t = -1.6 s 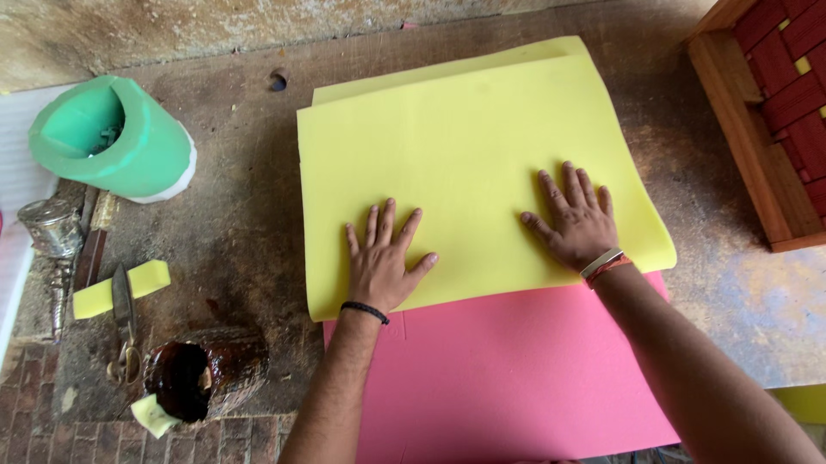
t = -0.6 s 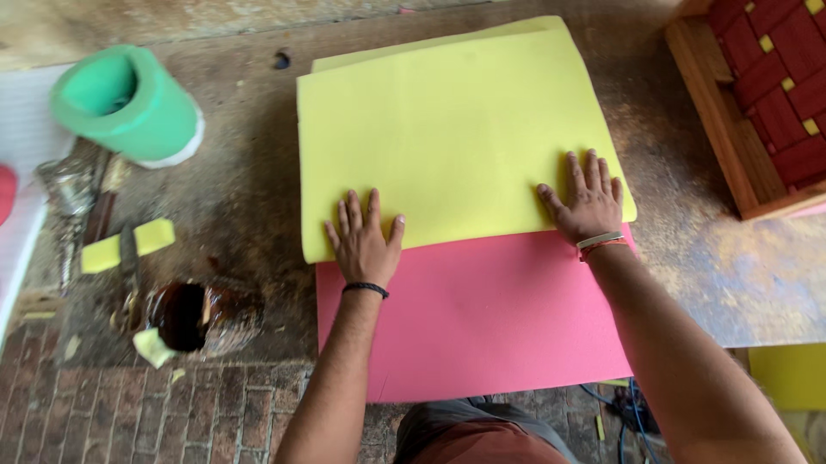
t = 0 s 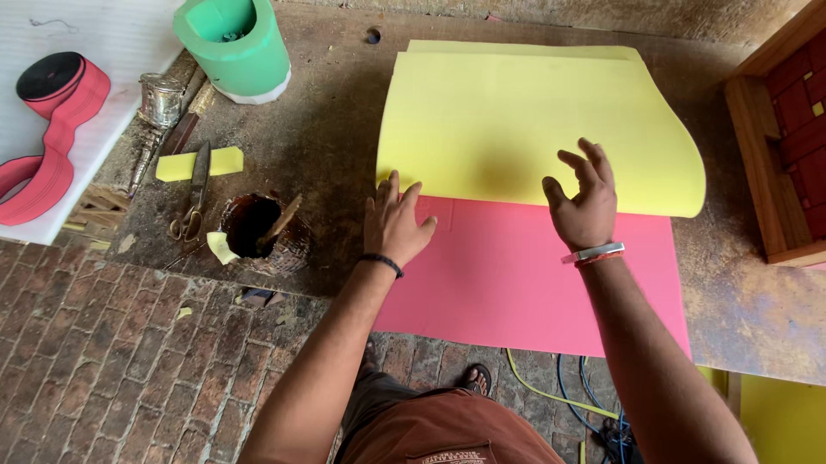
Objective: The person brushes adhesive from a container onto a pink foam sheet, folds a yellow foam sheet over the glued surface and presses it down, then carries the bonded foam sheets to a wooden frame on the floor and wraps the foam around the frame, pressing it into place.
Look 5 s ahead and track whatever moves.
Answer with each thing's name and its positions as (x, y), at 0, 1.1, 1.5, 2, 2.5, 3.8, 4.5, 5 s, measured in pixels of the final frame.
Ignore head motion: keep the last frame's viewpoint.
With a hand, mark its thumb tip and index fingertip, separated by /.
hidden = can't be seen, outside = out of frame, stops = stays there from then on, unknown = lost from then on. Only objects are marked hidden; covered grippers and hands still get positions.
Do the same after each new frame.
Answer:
large yellow foam sheet: (536, 129) (519, 148) (519, 148) (519, 148) (519, 148) (519, 148) (519, 148) (506, 164)
crusted dark glue container: (265, 232) (272, 240) (279, 239) (318, 243) (313, 242) (295, 246) stops
wooden glue stick: (280, 222) (307, 228) (330, 212) (384, 244) (366, 249) (372, 275) (592, 340) (659, 324)
left hand: (433, 219)/(416, 182) (261, 250)/(259, 274) (270, 248)/(270, 274) (311, 246)/(311, 272) (309, 244)/(310, 272) (230, 243)/(241, 260) (578, 199)/(587, 167) (554, 228)/(539, 186)
right hand: (545, 182)/(559, 156) (295, 228)/(303, 227) (333, 212)/(346, 219) (377, 247)/(383, 250) (362, 252)/(358, 249) (383, 339)/(394, 327) (591, 407)/(598, 396) (676, 361)/(670, 356)

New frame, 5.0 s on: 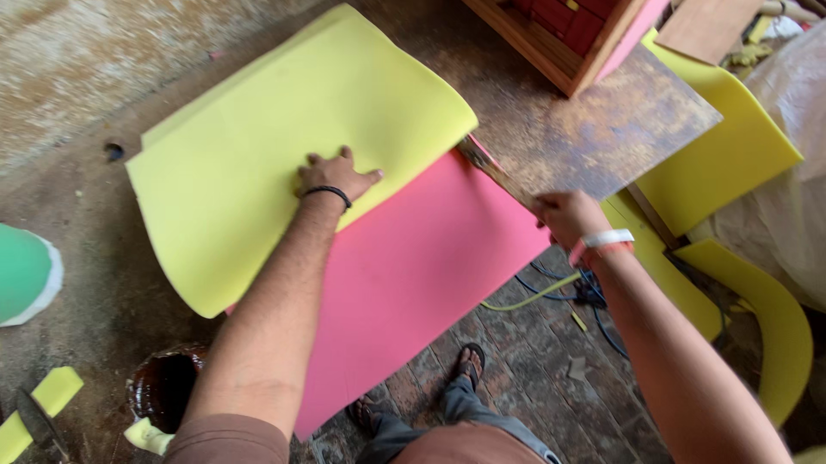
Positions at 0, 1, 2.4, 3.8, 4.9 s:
large yellow foam sheet: (297, 152) (296, 155) (294, 164) (250, 207) (268, 189)
wooden glue stick: (507, 184) (531, 207) (581, 298) (361, 433) (488, 351)
left hand: (376, 174)/(342, 149) (373, 183)/(339, 150) (273, 252)/(270, 222) (274, 255)/(278, 224) (272, 260)/(274, 231)
right hand: (534, 205)/(531, 202) (564, 245)/(561, 236) (597, 348)/(602, 337) outside/(393, 461) (499, 416)/(508, 415)

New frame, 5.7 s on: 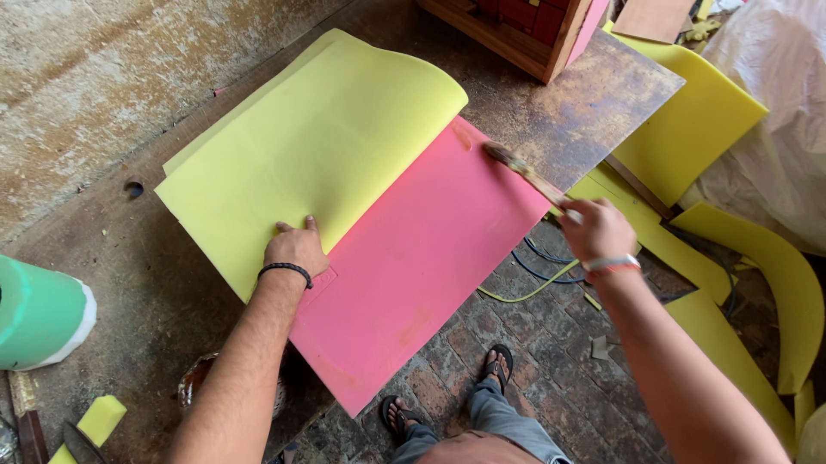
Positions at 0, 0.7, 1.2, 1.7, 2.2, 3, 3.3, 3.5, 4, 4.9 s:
large yellow foam sheet: (310, 148) (309, 154) (307, 151) (319, 141) (324, 138) stops
wooden glue stick: (536, 182) (609, 236) (532, 166) (475, 178) (419, 276) (230, 362) (265, 325) (280, 328) (286, 344) (416, 266)
left hand: (312, 245)/(306, 211) (306, 252)/(303, 214) (313, 251)/(307, 212) (300, 243)/(309, 210) (288, 249)/(300, 215) (138, 410)/(135, 389) (152, 401)/(152, 382) (148, 386)/(151, 368) (118, 393)/(119, 377) (234, 236)/(233, 220)
right hand: (561, 217)/(563, 206) (635, 284)/(646, 274) (560, 199)/(565, 188) (517, 189)/(509, 191) (472, 291)/(467, 276) (250, 353)/(257, 348) (277, 314)/(277, 317) (324, 326)/(317, 315) (338, 365)/(333, 340) (462, 307)/(467, 294)

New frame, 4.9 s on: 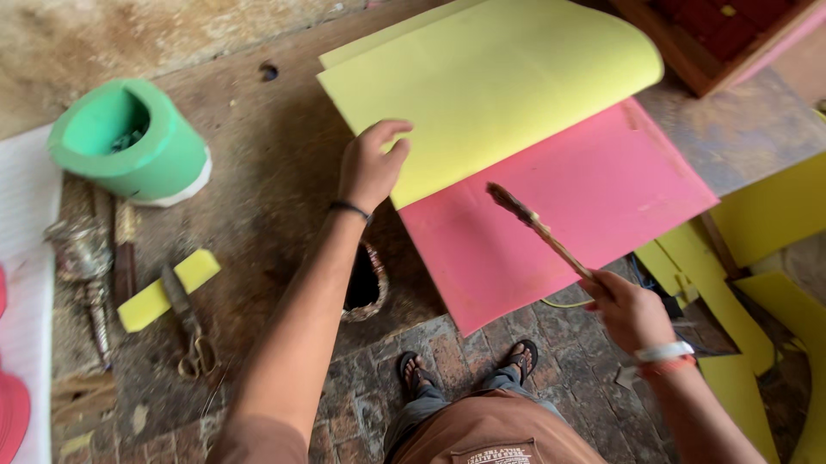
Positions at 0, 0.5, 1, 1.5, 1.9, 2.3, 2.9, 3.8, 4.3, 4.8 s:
large yellow foam sheet: (490, 90) (470, 85) (479, 91) (470, 106) (463, 109) (471, 97) (465, 98) (470, 93) stops
wooden glue stick: (545, 235) (621, 178) (490, 231) (511, 283) (511, 287) (562, 236) (631, 258) (634, 233) (620, 187) (622, 166)
left hand: (401, 146)/(403, 131) (478, 145)/(463, 121) (472, 151)/(466, 120) (467, 154)/(460, 121) (463, 155)/(460, 123) (462, 158)/(471, 130) (452, 164)/(463, 138) (467, 162)/(466, 134) stops
right hand: (585, 286)/(588, 277) (662, 213)/(671, 220) (543, 254)/(547, 253) (588, 307)/(587, 301) (594, 317)/(591, 310) (618, 272)/(630, 268) (658, 316)/(665, 314) (650, 274)/(645, 290) (630, 232)/(618, 241) (645, 192)/(633, 209)

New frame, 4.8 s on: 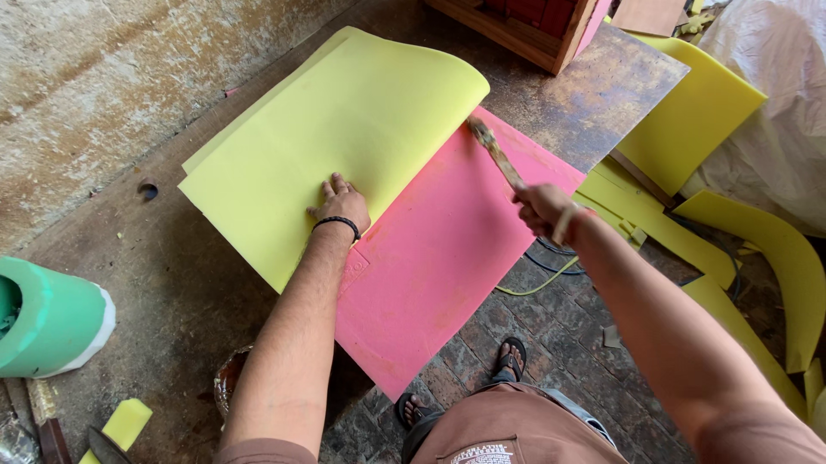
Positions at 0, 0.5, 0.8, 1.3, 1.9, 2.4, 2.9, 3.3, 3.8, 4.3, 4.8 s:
crusted dark glue container: (228, 384) (228, 384) (228, 384) (228, 384) (228, 384) (228, 384) (228, 384) (228, 384) (218, 376) (185, 381) (185, 381)
wooden glue stick: (499, 159) (557, 208) (525, 266) (573, 187) (542, 223) (495, 320) (362, 307) (257, 371) (197, 338) stops
left hand: (351, 209)/(344, 181) (351, 210)/(344, 181) (354, 208)/(344, 179) (351, 208)/(346, 180) (353, 209)/(345, 181) (348, 206)/(347, 178) (190, 335)/(186, 320) (228, 395)/(263, 417) (211, 385)/(226, 396) (194, 433)/(227, 440) (231, 242)/(220, 239)
right hand: (515, 183)/(512, 201) (573, 256)/(571, 269) (563, 314)/(558, 337) (582, 242)/(571, 249) (573, 275)/(561, 292) (543, 373)/(533, 389) (427, 315)/(412, 294) (271, 370)/(259, 349) (391, 265)/(385, 252) (496, 186)/(495, 173) (432, 71)/(430, 58)

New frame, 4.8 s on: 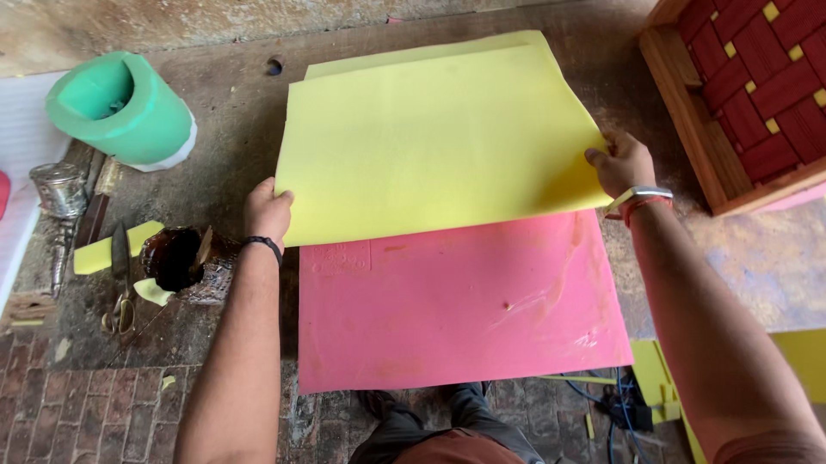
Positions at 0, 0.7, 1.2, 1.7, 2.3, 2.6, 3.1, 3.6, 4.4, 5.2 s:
large yellow foam sheet: (439, 142) (425, 153) (463, 319) (469, 307) (496, 288) (493, 284) (474, 294) (449, 268) (405, 266) (368, 268)
left hand: (294, 185)/(290, 173) (217, 281)/(264, 276) (302, 374)/(307, 351) (328, 367)/(299, 340) (525, 225)/(507, 193) (546, 256)/(546, 225) (567, 317)/(564, 281) (513, 360)/(483, 322) (333, 383)/(336, 392) (346, 400)/(337, 410)
right hand: (588, 151)/(597, 135) (725, 198)/(650, 212) (670, 372)/(661, 334) (630, 378)/(636, 347) (612, 411)/(601, 383) (603, 407)/(592, 380) (587, 413)/(575, 384) (580, 304)/(579, 275) (322, 256)/(322, 209) (319, 289)/(303, 271)

